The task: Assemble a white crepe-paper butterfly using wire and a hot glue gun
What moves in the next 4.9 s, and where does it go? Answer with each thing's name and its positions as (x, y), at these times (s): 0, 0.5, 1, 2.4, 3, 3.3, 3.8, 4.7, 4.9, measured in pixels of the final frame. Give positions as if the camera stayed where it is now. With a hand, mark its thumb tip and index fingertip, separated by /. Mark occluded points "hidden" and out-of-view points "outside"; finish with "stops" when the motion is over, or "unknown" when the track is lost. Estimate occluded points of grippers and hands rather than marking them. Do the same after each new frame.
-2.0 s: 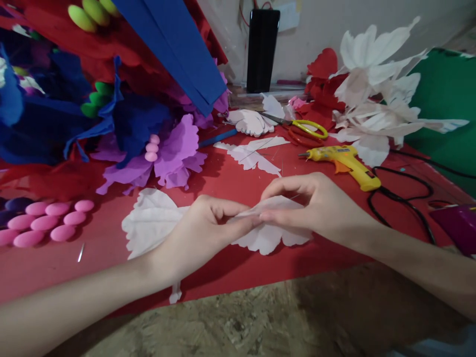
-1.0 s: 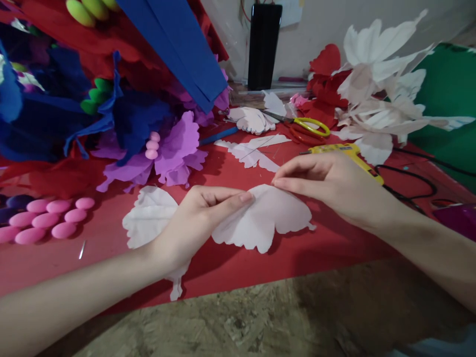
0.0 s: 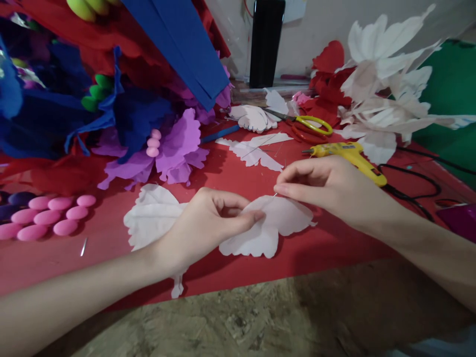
white crepe-paper butterfly wing: (268, 223) (281, 215) (294, 202) (272, 223) (270, 225) (268, 229) stops
thin white wire: hidden hidden hidden (275, 152) (281, 147) (268, 154) (264, 225) stops
left hand: (266, 216)/(254, 237) (264, 215)/(245, 236) (252, 200)/(252, 210) (255, 227)/(256, 229) (246, 218)/(260, 221) (245, 221)/(257, 228) (243, 226)/(258, 229) (245, 226)/(256, 228) (247, 231)/(257, 226)
right hand: (269, 194)/(275, 197) (274, 191)/(281, 196) (300, 184)/(306, 190) (263, 146)/(263, 144) (257, 141)/(258, 141) (271, 150)/(273, 157) (277, 211)/(274, 217) (272, 215)/(268, 217) (272, 214)/(268, 217)

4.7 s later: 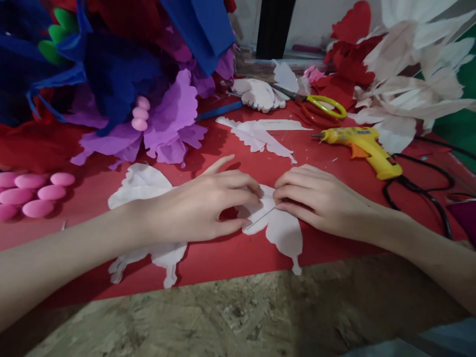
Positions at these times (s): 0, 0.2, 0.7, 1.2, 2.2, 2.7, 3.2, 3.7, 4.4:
thin white wire: (263, 216) (263, 216) (264, 216) (264, 215) (279, 205) (279, 205) (280, 203) (277, 187) (282, 204)
left hand: (246, 214)/(258, 217) (247, 219)/(258, 214) (252, 223)/(258, 214) (253, 222)/(264, 213) (258, 223)/(263, 221) (255, 224)/(264, 222) (255, 218)/(268, 221) (266, 179)/(267, 195) (254, 203)/(261, 213)
right hand: (277, 202)/(271, 205) (277, 202)/(271, 205) (275, 205)/(271, 208) (275, 203)/(272, 206) (294, 194)/(292, 198) (295, 192)/(293, 197) (297, 188)/(294, 196) (289, 178)/(284, 189) (304, 105)/(308, 100)

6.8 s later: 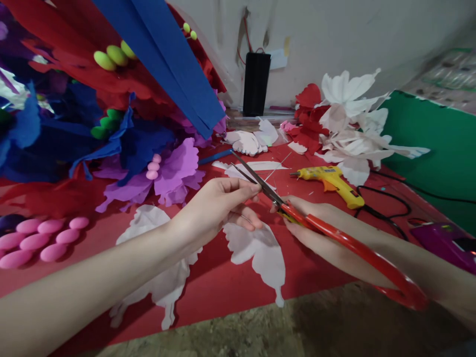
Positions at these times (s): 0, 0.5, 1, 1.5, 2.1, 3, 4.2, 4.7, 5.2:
white crepe-paper butterfly wing: (260, 250) (260, 250) (260, 250) (260, 250) (260, 250) (260, 250) (275, 250) (265, 235) (268, 236)
thin white wire: (270, 176) (263, 195) (258, 202) (260, 220) (290, 273) (293, 258) (286, 235) (284, 238) (289, 239)
scissors with red and yellow handles: (309, 220) (305, 204) (283, 143) (286, 150) stops
left hand: (259, 189)/(256, 198) (259, 197)/(248, 213) (254, 193)/(253, 203) (245, 187)/(247, 196) (268, 221)/(272, 233) (257, 229)/(281, 232) (292, 269)/(286, 237) (252, 212)/(267, 196) (261, 217)/(259, 220)
right hand: (284, 229)/(272, 223) (277, 201)/(290, 209) (271, 143)/(273, 139) (259, 205)/(248, 207) (283, 255)/(274, 260) (296, 237)/(292, 245) (288, 230)/(285, 234) (291, 242)/(279, 249) (291, 238)/(286, 243)

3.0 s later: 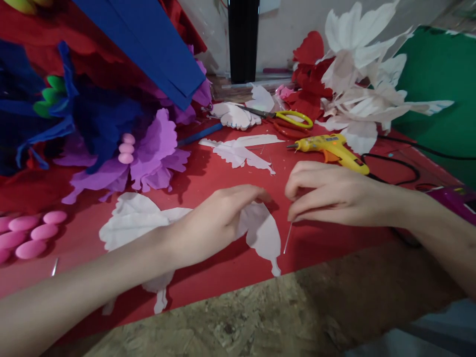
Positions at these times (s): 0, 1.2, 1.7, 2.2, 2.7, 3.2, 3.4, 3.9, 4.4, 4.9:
white crepe-paper butterfly wing: (260, 229) (266, 230) (255, 215) (259, 215) (256, 221) (256, 222) (256, 223) (258, 218) (260, 217) (262, 219)
thin white wire: (288, 236) (280, 213) (278, 216) (283, 217) (275, 230) (271, 225) (271, 224) (270, 218) stops
left hand: (247, 209)/(275, 210) (286, 248)/(280, 215) (241, 191)/(258, 172) (252, 195)/(252, 199) (244, 201)/(251, 198) (247, 197)/(245, 204) (249, 204)/(241, 206) (242, 215)/(245, 202) (253, 229)/(251, 210) (254, 234)/(253, 209)
right hand: (290, 215)/(288, 223) (283, 207)/(280, 211) (285, 220)/(274, 227) (286, 216)/(281, 221) (269, 219)/(266, 224) (278, 206)/(264, 204) (279, 206)/(265, 204) (272, 238)/(265, 192) (274, 244)/(265, 195) (274, 240)/(263, 192)

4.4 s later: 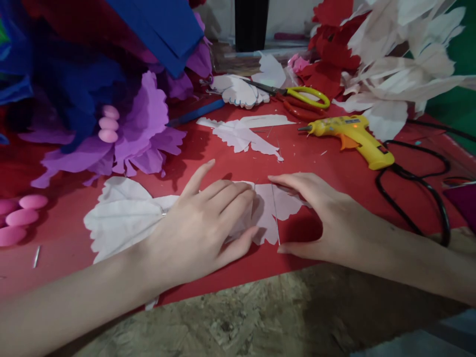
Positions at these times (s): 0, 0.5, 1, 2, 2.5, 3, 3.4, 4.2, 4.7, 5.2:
white crepe-paper butterfly wing: (266, 210) (266, 211) (268, 210) (254, 215) (255, 215) (254, 215) (255, 216) (254, 217) (254, 220) (254, 214)
thin white wire: (276, 213) (274, 211) (264, 214) (259, 211) (259, 213) (260, 211) (260, 212) (261, 215) (261, 221) (258, 212)
left hand: (257, 224)/(254, 201) (256, 229)/(256, 200) (256, 232)/(257, 202) (262, 238)/(261, 174) (264, 239)/(260, 175) (264, 232)/(260, 176) (266, 235)/(260, 177) (268, 243)/(261, 181) (241, 209)/(271, 198) (255, 218)/(264, 196)
right hand: (277, 238)/(270, 184) (279, 235)/(269, 180) (264, 239)/(258, 177) (286, 232)/(262, 224) (286, 233)/(264, 225) (287, 236)/(265, 226) (291, 238)/(270, 231) (291, 238)/(268, 231) (288, 242)/(270, 235) (284, 246)/(265, 236)

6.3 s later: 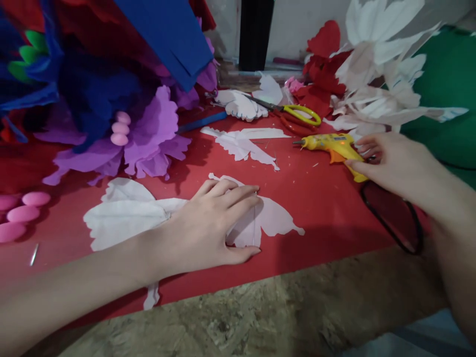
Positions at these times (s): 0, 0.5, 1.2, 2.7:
yellow hot glue gun: (338, 150) (332, 156) (319, 169) (316, 177)
left hand: (256, 245)/(259, 203) (255, 247)/(255, 207) (256, 248)/(256, 193) (259, 249)/(256, 198)

